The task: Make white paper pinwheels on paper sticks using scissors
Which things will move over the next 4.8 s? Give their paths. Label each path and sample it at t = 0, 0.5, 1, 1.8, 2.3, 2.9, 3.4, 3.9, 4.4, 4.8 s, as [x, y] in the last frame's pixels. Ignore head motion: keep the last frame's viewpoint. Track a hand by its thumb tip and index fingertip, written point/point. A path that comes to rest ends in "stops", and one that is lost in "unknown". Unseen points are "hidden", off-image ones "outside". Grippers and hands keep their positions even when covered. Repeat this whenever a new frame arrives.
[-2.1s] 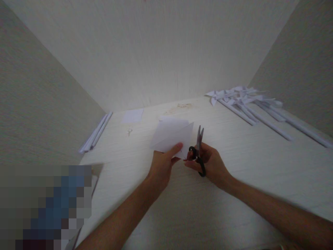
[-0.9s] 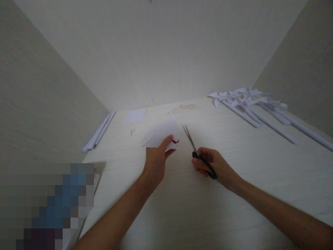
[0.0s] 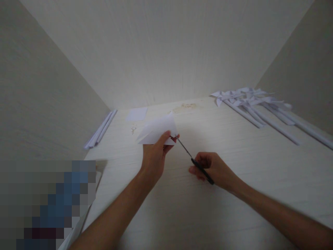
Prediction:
slit white paper square: [160, 132] [162, 129] [189, 136] [159, 123] [165, 127] [183, 137] [182, 140] [185, 143] [150, 121] [156, 124]
black-handled scissors: [194, 161] [201, 152] [213, 143] [197, 154] [205, 150] [206, 147] [207, 147] [208, 145] [191, 161] [192, 160]
left hand: [170, 131]/[167, 129] [173, 132]/[169, 130] [178, 133]/[183, 134] [167, 129]/[160, 120] [173, 133]/[167, 128] [192, 150]/[187, 149] [186, 148]/[182, 152] [189, 149]/[184, 151] [165, 129]/[158, 125] [169, 132]/[163, 129]
right hand: [186, 169]/[198, 169] [189, 163]/[197, 160] [197, 152]/[205, 150] [189, 164]/[200, 161] [191, 160]/[199, 157] [193, 157]/[199, 157] [192, 160]/[199, 154] [194, 152]/[200, 153] [185, 175]/[197, 170] [185, 171]/[198, 169]

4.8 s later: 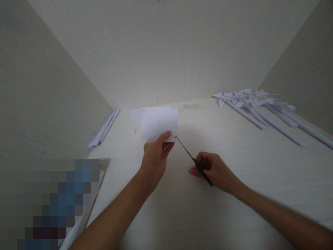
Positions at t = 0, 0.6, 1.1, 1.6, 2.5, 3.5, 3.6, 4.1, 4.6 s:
slit white paper square: [159, 124] [160, 125] [149, 136] [146, 170] [133, 179] [132, 158] [140, 149] [163, 141] [163, 144]
black-handled scissors: [194, 160] [194, 160] [206, 143] [202, 139] [211, 138] stops
small toothpick pin: hidden hidden hidden hidden hidden [169, 149] [174, 152] [192, 157] [184, 161]
left hand: [171, 132]/[165, 129] [172, 133]/[165, 129] [160, 145]/[154, 141] [153, 181]/[149, 178] [137, 190]/[136, 188] [141, 169]/[135, 167] [149, 159]/[143, 157] [172, 150]/[168, 146] [174, 151]/[170, 151]
right hand: [187, 171]/[200, 169] [186, 170]/[200, 169] [211, 148]/[213, 149] [212, 138]/[210, 143] unknown

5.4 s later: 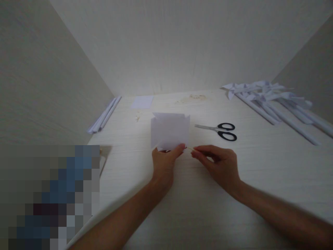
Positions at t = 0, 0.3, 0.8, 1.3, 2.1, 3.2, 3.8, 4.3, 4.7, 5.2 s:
slit white paper square: [171, 131] [171, 132] [170, 132] [176, 134] [188, 149] [190, 154] [188, 148] [183, 149] [184, 148] [183, 153]
small toothpick pin: [190, 149] [193, 150] [191, 150] [191, 150] [203, 148] [202, 158] [203, 158] [191, 158] [194, 157] [194, 161]
left hand: [186, 144]/[179, 141] [186, 144]/[181, 145] [186, 145]/[182, 144] [191, 148]/[187, 145] [180, 171]/[184, 165] [186, 158]/[186, 161] [186, 158]/[186, 156] [188, 160]/[190, 157] [190, 160]/[192, 157] [190, 162]/[191, 147]
right hand: [194, 153]/[192, 151] [192, 155]/[192, 151] [192, 153]/[193, 146] [193, 153]/[190, 149] [202, 147]/[203, 149] [203, 158]/[203, 160] [206, 160]/[202, 161] [197, 162]/[193, 163] [199, 159]/[196, 163] [196, 163]/[187, 153]

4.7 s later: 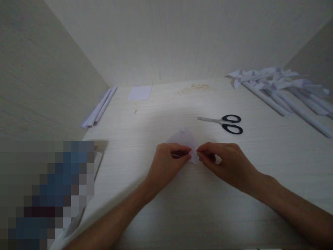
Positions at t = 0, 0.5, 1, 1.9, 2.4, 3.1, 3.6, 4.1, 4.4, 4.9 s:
slit white paper square: [185, 142] [184, 148] [184, 146] [191, 162] [191, 155] [190, 158] [191, 156] [195, 162] [196, 164] [196, 166]
small toothpick pin: [196, 152] [196, 156] [201, 149] [208, 159] [209, 154] [209, 154] [209, 153] [204, 151] [200, 153] [198, 154]
left hand: [191, 156]/[194, 152] [192, 158]/[193, 142] [177, 147]/[184, 143] [172, 171]/[174, 175] [178, 167]/[174, 166] [170, 168]/[178, 162] [175, 163]/[176, 169] [192, 163]/[190, 151] [196, 164]/[185, 150] [194, 166]/[192, 157]
right hand: [202, 155]/[198, 158] [199, 159]/[189, 148] [205, 154]/[199, 154] [211, 161]/[205, 165] [212, 156]/[206, 160] [215, 155]/[206, 158] [214, 152]/[205, 156] [208, 154]/[205, 153] [206, 153]/[204, 156] [203, 153]/[202, 156]

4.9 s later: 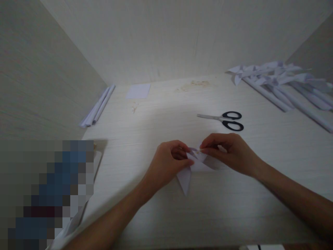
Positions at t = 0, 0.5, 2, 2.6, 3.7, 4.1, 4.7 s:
slit white paper square: [197, 163] [198, 165] [198, 161] stops
small toothpick pin: [198, 151] [197, 154] [195, 152] hidden [202, 141] stops
left hand: [195, 164]/[192, 155] [197, 165]/[194, 156] [195, 157]/[195, 152] [195, 154]/[191, 146] [187, 169]/[186, 170] [185, 166]/[183, 172] [184, 172]/[187, 181]
right hand: [203, 150]/[202, 153] [201, 152]/[200, 155] [197, 155]/[194, 147] [199, 154]/[189, 142] [205, 149]/[197, 136] stops

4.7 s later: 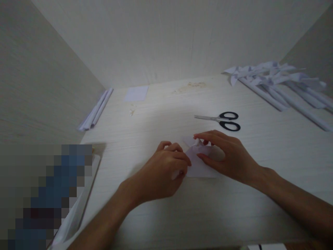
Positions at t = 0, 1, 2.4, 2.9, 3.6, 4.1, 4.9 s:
slit white paper square: [197, 160] [195, 160] [200, 161] [193, 154] [195, 153] [191, 148] [193, 144]
small toothpick pin: [198, 142] [195, 147] [198, 149] [201, 145] [202, 148] [200, 152] [205, 149]
left hand: [182, 173]/[185, 183] [183, 165]/[187, 167] [197, 165]/[199, 163] [183, 155]/[188, 150] [191, 157]/[193, 157] [193, 155]/[196, 156] [195, 150]/[199, 152]
right hand: [203, 152]/[194, 139] [200, 148]/[193, 147] [201, 148]/[199, 151] [203, 144]/[204, 143] [207, 149]/[204, 150] [204, 154]/[201, 157] [202, 153]/[202, 150]

